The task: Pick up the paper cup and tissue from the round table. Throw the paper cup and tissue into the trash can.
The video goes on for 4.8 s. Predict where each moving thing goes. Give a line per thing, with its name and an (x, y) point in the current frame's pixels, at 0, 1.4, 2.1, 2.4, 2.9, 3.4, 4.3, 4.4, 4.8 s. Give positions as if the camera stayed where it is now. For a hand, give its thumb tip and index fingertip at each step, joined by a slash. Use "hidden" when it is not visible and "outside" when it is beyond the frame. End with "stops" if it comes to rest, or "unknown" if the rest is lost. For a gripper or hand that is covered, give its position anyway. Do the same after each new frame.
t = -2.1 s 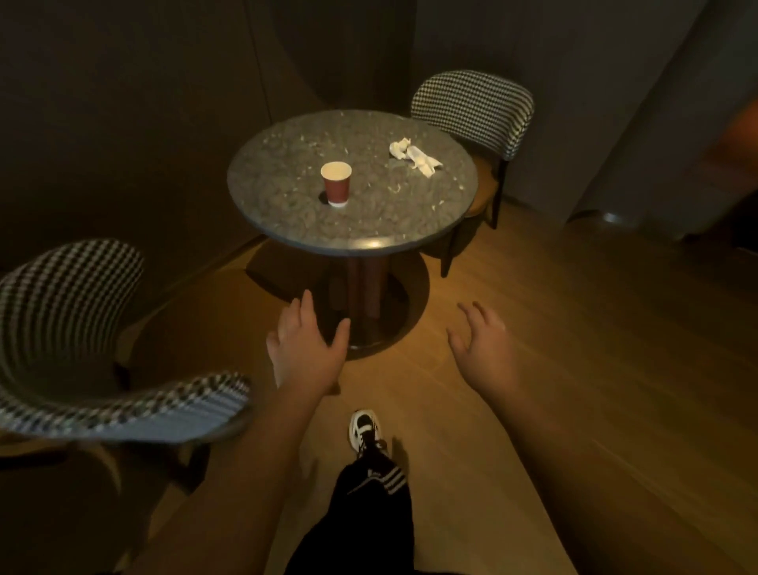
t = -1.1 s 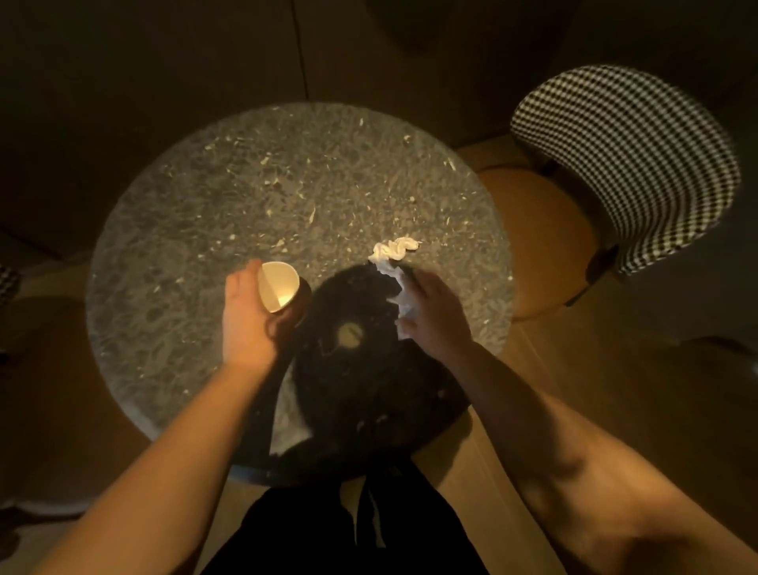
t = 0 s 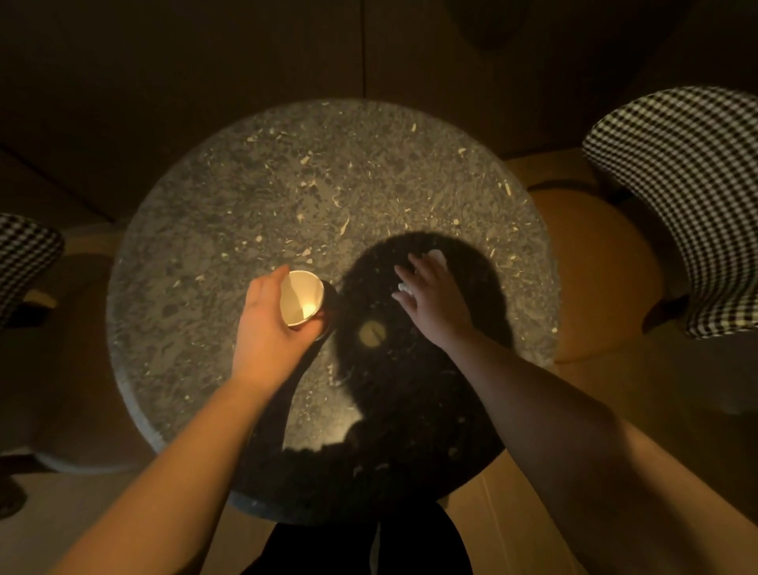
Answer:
red paper cup: (302, 300) (191, 354) outside outside hidden hidden hidden hidden hidden
crumpled white tissue: (415, 277) (290, 313) outside outside outside hidden hidden hidden hidden
left hand: (320, 318)/(287, 265) (216, 369)/(158, 324) outside outside unknown
right hand: (396, 292)/(400, 265) (284, 324)/(285, 302) outside outside unknown

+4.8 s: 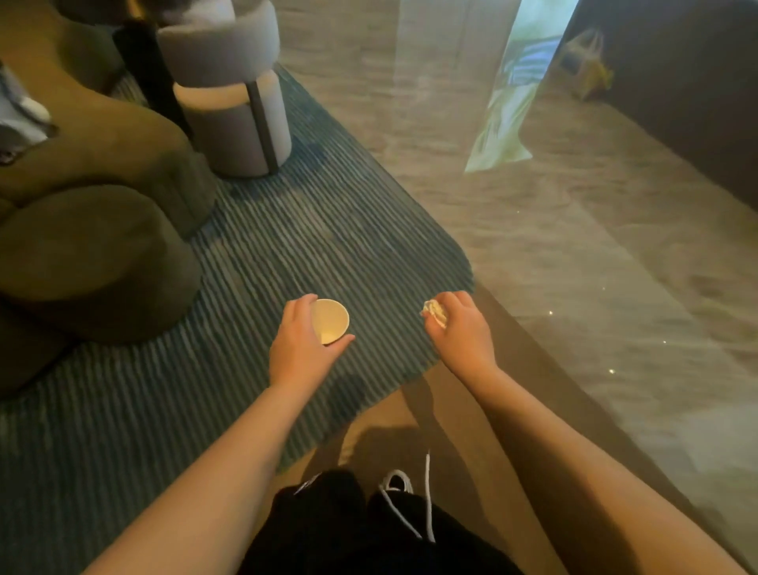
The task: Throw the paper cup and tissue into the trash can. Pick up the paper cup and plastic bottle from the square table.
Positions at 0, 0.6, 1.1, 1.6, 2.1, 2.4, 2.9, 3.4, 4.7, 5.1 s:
red paper cup: (328, 321) (332, 89) (332, 14) outside outside outside outside (232, 39) hidden hidden
crumpled white tissue: (435, 312) (397, 101) (383, 14) outside outside outside outside (227, 18) hidden hidden
left hand: (353, 333)/(314, 296) (346, 97)/(324, 77) (344, 20)/(325, 6) outside outside outside outside (233, 35)/(224, 43) outside outside
right hand: (424, 314)/(430, 305) (393, 103)/(397, 105) (380, 15)/(382, 15) outside outside outside outside (227, 19)/(227, 21) outside outside

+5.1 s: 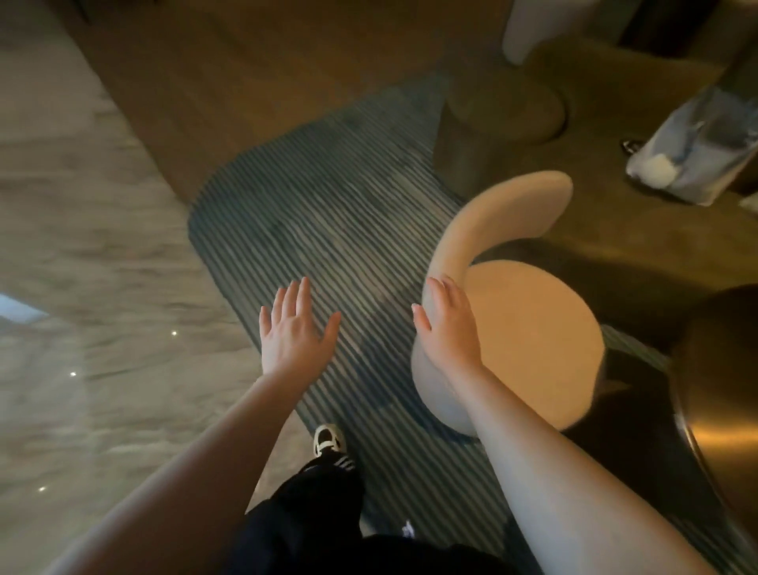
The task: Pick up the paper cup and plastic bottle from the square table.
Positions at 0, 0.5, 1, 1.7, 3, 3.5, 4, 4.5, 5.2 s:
left hand: (336, 310)/(301, 275) (280, 140)/(254, 120) outside outside outside outside outside outside outside
right hand: (417, 303)/(431, 278) (362, 151)/(376, 138) (371, 12)/(381, 10) outside outside outside outside outside outside

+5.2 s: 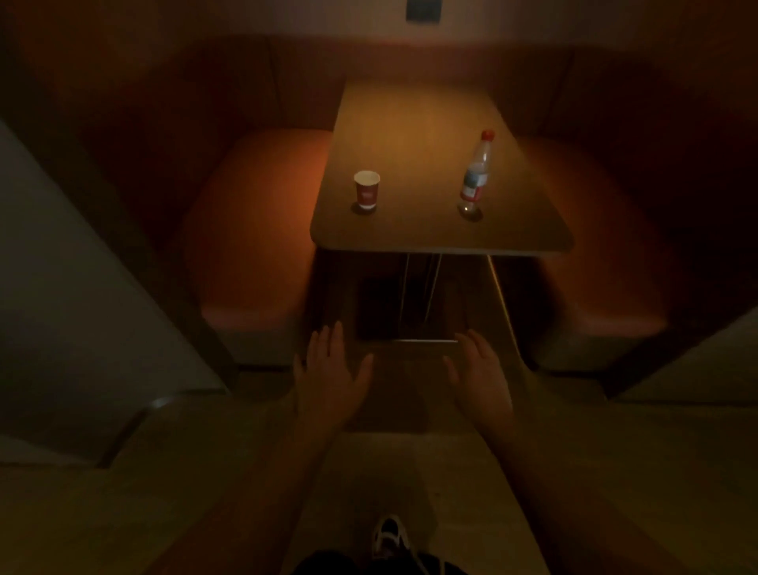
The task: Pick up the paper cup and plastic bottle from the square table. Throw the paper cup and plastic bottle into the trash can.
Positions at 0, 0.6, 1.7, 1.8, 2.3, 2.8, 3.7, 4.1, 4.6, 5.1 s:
red paper cup: (367, 190) (367, 190) (418, 172) (415, 172) (454, 178) (573, 298) hidden hidden hidden hidden
clear plastic bottle with red cap: (476, 175) (476, 175) (480, 177) (476, 181) (498, 199) (589, 366) hidden hidden hidden hidden
left hand: (367, 352)/(334, 318) (366, 200)/(344, 180) (427, 176)/(413, 156) (424, 176)/(410, 156) (459, 186)/(453, 162) (554, 307)/(586, 284) unknown
right hand: (445, 358)/(457, 334) (417, 201)/(427, 191) (456, 173)/(499, 166) (458, 172)/(484, 169) (481, 187)/(506, 185) (560, 334)/(602, 366) unknown

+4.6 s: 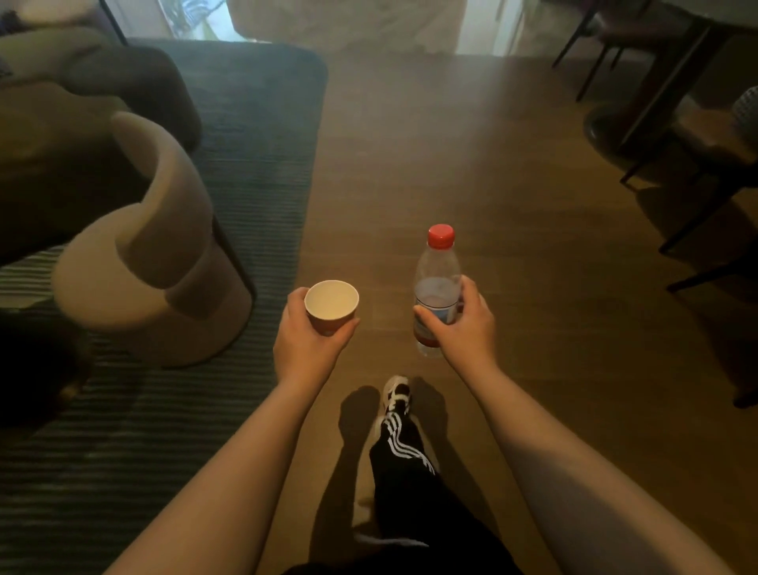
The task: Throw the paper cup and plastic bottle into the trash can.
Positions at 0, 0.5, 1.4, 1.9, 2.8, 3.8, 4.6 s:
red paper cup: (332, 306) (348, 88) outside outside outside outside outside
clear plastic bottle with red cap: (437, 290) (408, 78) outside outside outside outside outside
left hand: (358, 319)/(315, 292) (365, 107)/(337, 93) outside outside outside outside outside
right hand: (418, 305)/(451, 276) (397, 107)/(416, 97) outside outside outside outside outside

